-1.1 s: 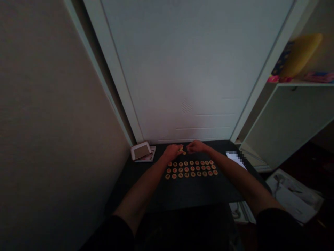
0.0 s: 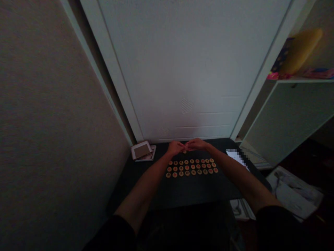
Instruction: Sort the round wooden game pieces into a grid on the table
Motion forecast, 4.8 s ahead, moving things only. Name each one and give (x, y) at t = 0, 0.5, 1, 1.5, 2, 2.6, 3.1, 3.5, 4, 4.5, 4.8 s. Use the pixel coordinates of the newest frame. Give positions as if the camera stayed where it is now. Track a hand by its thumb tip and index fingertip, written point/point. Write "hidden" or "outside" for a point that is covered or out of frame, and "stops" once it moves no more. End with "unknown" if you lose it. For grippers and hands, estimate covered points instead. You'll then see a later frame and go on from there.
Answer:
round wooden game piece: hidden (185, 142) (184, 142) (184, 144) (182, 150) (170, 155) (167, 160) (164, 161) stops
left hand: (187, 147)/(186, 148) (186, 142)/(185, 144) (184, 144)/(184, 144) (184, 145)/(185, 146) (181, 150)/(182, 150) (169, 157)/(170, 157) (166, 161)/(164, 162) (164, 163)/(163, 164) (165, 167)/(163, 166) stops
right hand: (186, 147)/(185, 147) (185, 145)/(183, 142) (185, 145)/(184, 145) (186, 148)/(183, 143) (184, 153)/(180, 147) (173, 159)/(170, 153) (168, 162)/(165, 158) (173, 157)/(170, 154) (192, 149)/(191, 148) (201, 151)/(203, 147) (202, 150)/(203, 148)

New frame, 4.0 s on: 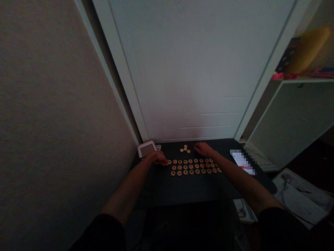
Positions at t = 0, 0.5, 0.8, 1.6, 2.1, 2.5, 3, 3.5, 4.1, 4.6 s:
left hand: (170, 165)/(167, 164) (170, 165)/(168, 163) (171, 165)/(168, 164) (172, 165)/(165, 166) (177, 164)/(169, 165) (176, 163)/(168, 165) (173, 175)/(168, 172) (177, 171)/(168, 171) (176, 168)/(167, 171) (177, 164)/(170, 170)
right hand: (195, 148)/(195, 148) (204, 151)/(206, 147) (206, 150)/(207, 148) (205, 151)/(207, 148) (206, 150)/(208, 149) (206, 150)/(208, 149) (206, 150)/(208, 149) (206, 150)/(208, 148) (192, 150)/(185, 146) unknown

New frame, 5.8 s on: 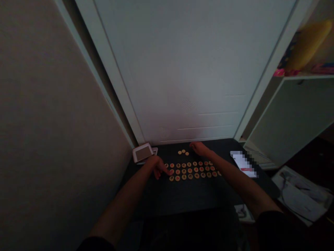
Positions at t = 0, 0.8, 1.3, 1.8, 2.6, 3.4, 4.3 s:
left hand: (172, 178)/(165, 176) (171, 178)/(164, 175) (178, 160)/(175, 162) (189, 153)/(184, 156) (188, 155)/(182, 159) (184, 157)/(183, 160) (190, 154)/(187, 159)
right hand: (193, 147)/(190, 147) (193, 150)/(190, 151) (189, 152)/(187, 151) (188, 155)/(185, 153) (184, 160)/(183, 155) (185, 160)/(186, 155) (188, 157)/(191, 154)

